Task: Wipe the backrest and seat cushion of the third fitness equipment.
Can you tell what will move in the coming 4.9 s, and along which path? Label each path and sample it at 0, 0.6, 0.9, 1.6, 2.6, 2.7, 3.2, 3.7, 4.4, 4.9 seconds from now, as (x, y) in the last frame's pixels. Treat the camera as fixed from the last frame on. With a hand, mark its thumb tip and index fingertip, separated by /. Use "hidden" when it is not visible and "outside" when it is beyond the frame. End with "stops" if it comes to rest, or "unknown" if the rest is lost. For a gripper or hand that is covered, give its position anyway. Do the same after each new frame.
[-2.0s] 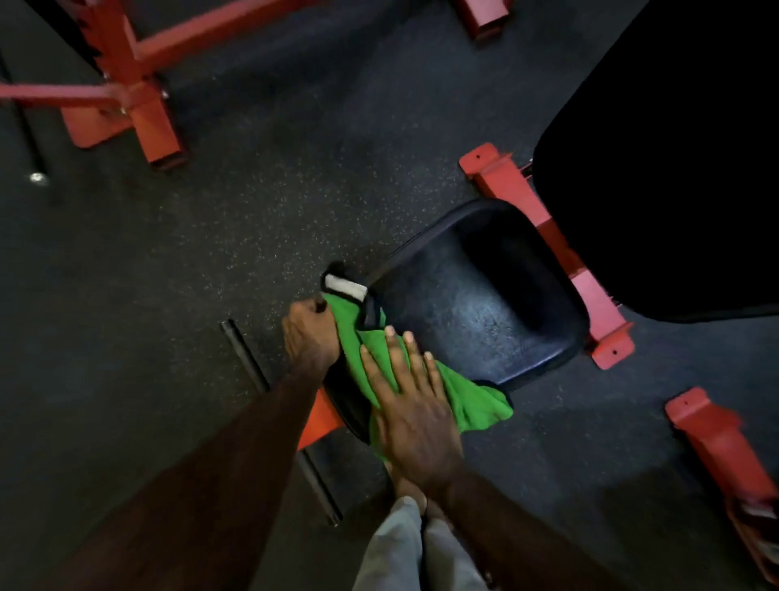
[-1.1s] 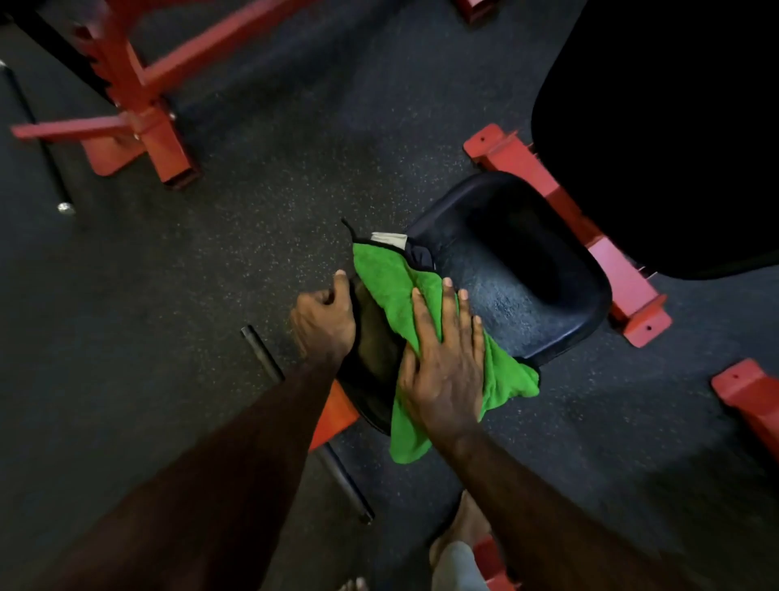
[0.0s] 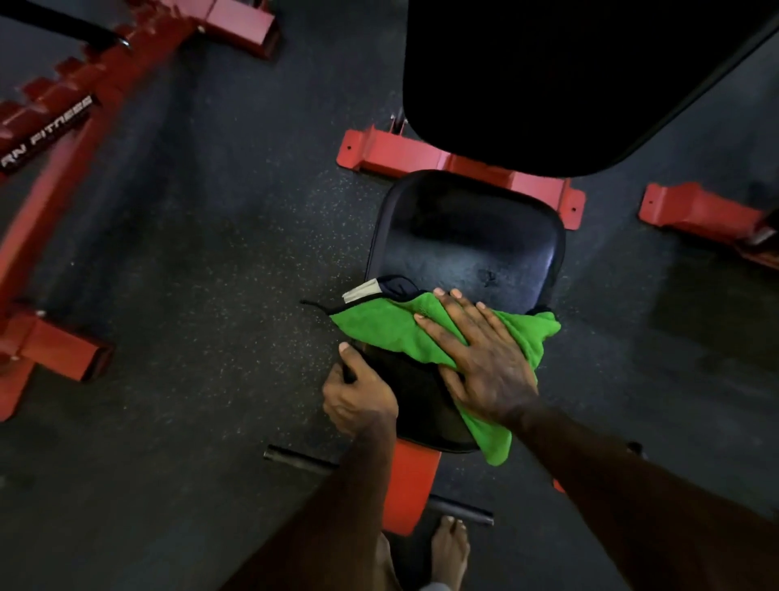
green cleaning cloth: (460, 347) (455, 347) (477, 349) (462, 376) (417, 372) (400, 385) (415, 384) (439, 377) (488, 351) (502, 304)
left hand: (339, 343)/(356, 360) (340, 344)/(362, 364) (344, 345)/(362, 366) (339, 340)/(347, 342) (331, 337)/(353, 343) (327, 337)/(346, 340) (352, 327)/(349, 314) (415, 293)/(392, 266) (450, 280)/(418, 240) (450, 280)/(417, 238)
right hand: (442, 361)/(425, 310) (439, 364)/(422, 312) (462, 358)/(484, 303) (447, 371)/(467, 315) (387, 333)/(414, 286) (359, 374)/(359, 320) (384, 369)/(387, 310) (435, 374)/(459, 318) (478, 309)/(499, 260) (471, 283)/(474, 228)

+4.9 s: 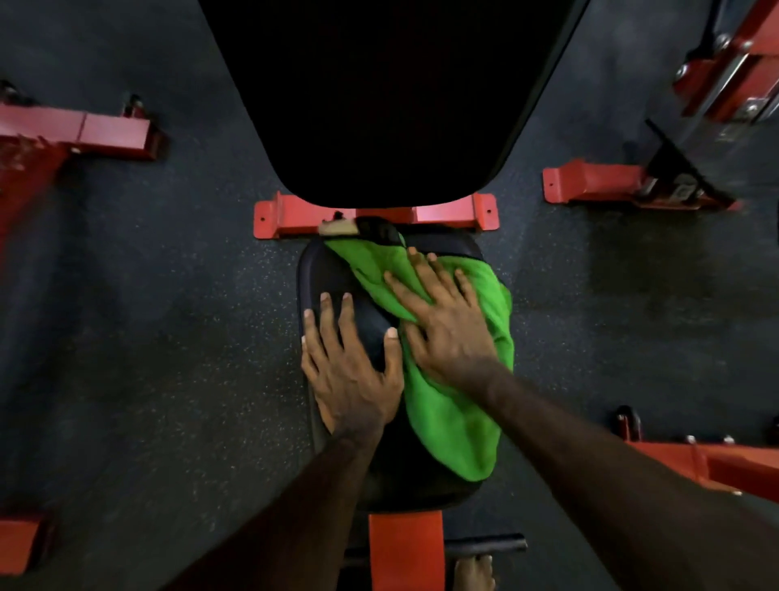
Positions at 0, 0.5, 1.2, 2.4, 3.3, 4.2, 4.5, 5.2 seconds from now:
green cleaning cloth: (444, 335) (452, 295) (449, 329) (448, 373) (428, 437) (381, 435) (364, 382) (364, 428)
left hand: (386, 330)/(340, 299) (387, 330)/(342, 300) (382, 329)/(341, 300) (386, 332)/(342, 300) (349, 336)/(304, 303) (313, 418)/(327, 405) (313, 416)/(335, 404) (301, 433)/(322, 418)
right hand: (408, 325)/(393, 271) (419, 278)/(411, 230) (402, 311)/(399, 259) (441, 331)/(473, 288) (416, 445)/(423, 384) (334, 453)/(309, 400) (312, 368)/(311, 313) (320, 432)/(294, 392)

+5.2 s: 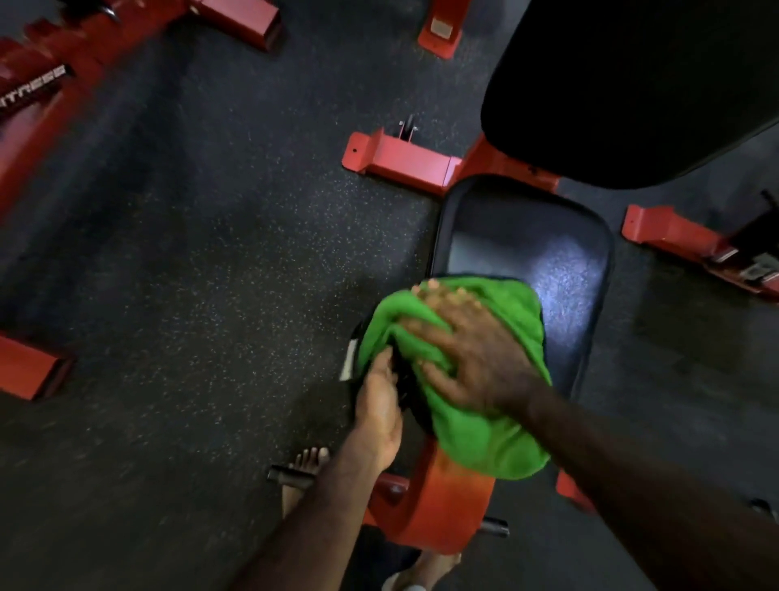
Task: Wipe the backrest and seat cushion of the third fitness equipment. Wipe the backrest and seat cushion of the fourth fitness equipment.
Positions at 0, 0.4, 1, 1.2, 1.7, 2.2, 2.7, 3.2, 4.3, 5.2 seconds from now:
green cleaning cloth: (469, 366) (463, 377) (464, 392) (455, 379) (512, 374) (544, 340) (525, 261) (521, 319) hidden hidden
left hand: (391, 353)/(418, 345) (375, 359)/(405, 349) (369, 339)/(405, 336) (371, 345)/(402, 342) (462, 325)/(457, 313) (469, 276)/(440, 246) (472, 276)/(436, 248) (464, 274)/(438, 249) unknown
right hand: (421, 356)/(407, 312) (417, 405)/(393, 364) (405, 399)/(399, 341) (391, 361)/(391, 316) (494, 374)/(528, 331) (552, 296)/(590, 270) (470, 235)/(484, 193) (478, 303)/(494, 259) unknown

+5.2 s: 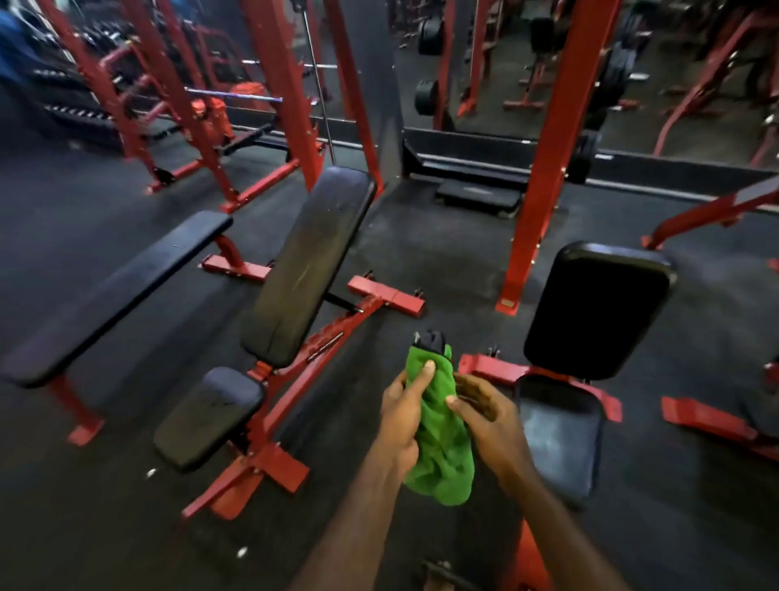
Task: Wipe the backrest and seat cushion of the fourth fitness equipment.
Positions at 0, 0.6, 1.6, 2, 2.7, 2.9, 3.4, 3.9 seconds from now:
green cleaning cloth: (438, 424) (327, 384) (302, 240) (330, 180) (336, 163) (331, 159) (340, 153) (349, 172)
left hand: (436, 370)/(442, 369) (323, 337)/(330, 333) (292, 213)/(301, 220) (321, 164)/(323, 171) (312, 171)/(313, 165) (312, 157)/(313, 159) (322, 152)/(331, 150) (325, 182)/(328, 177)
right hand: (446, 401)/(451, 380) (319, 363)/(331, 348) (308, 212)/(308, 216) (341, 154)/(340, 161) (348, 162)/(348, 158) (335, 145)/(343, 144) (328, 146)/(333, 150) (350, 159)/(349, 157)

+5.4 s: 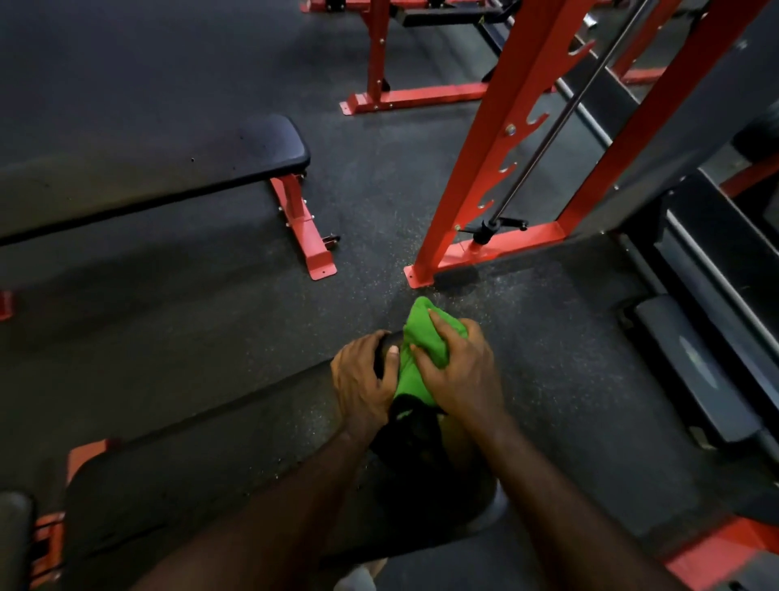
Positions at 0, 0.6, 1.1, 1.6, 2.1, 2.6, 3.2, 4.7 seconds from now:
green cleaning cloth: (426, 359) (424, 371) (429, 390) (450, 434) (464, 484) (455, 494) (445, 481) (352, 379)
left hand: (390, 347)/(383, 337) (384, 350)/(385, 338) (383, 349)/(386, 337) (389, 349)/(385, 339) (387, 347)/(383, 340) (389, 347)/(383, 340) (380, 344)/(384, 334) (284, 410)/(271, 382)
right hand: (414, 347)/(434, 310) (412, 383)/(415, 334) (416, 403)/(416, 348) (430, 447)/(465, 387) (439, 487)/(491, 442) (425, 495)/(484, 462) (404, 491)/(451, 444) (314, 380)/(335, 336)

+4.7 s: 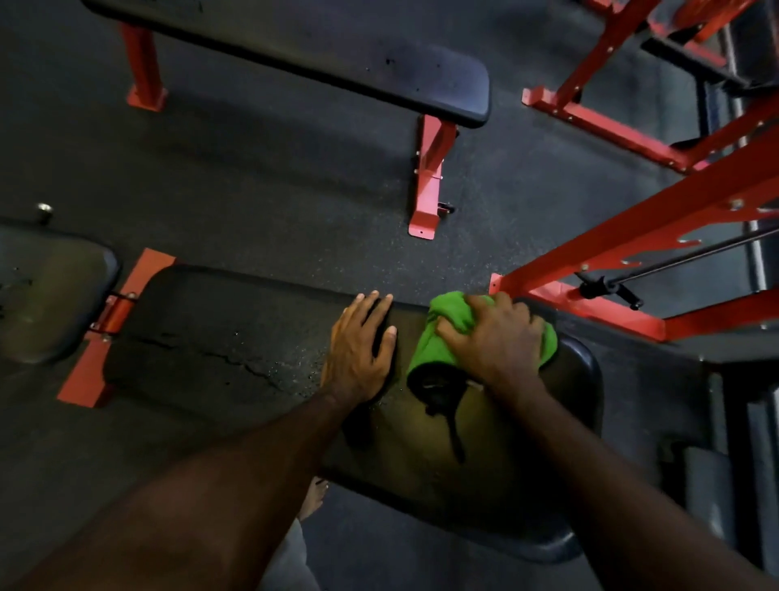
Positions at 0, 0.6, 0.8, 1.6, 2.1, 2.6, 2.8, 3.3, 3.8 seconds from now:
green cleaning cloth: (469, 341) (451, 345) (451, 356) (456, 383) (443, 413) (476, 351) (459, 350) (479, 351) (519, 354)
right hand: (439, 320)/(471, 293) (422, 331)/(439, 294) (421, 378)/(420, 336) (406, 398)/(429, 341) (405, 437)/(406, 381) (445, 350)/(458, 306) (416, 354)/(427, 307) (456, 334)/(475, 297) (503, 332)/(536, 308)

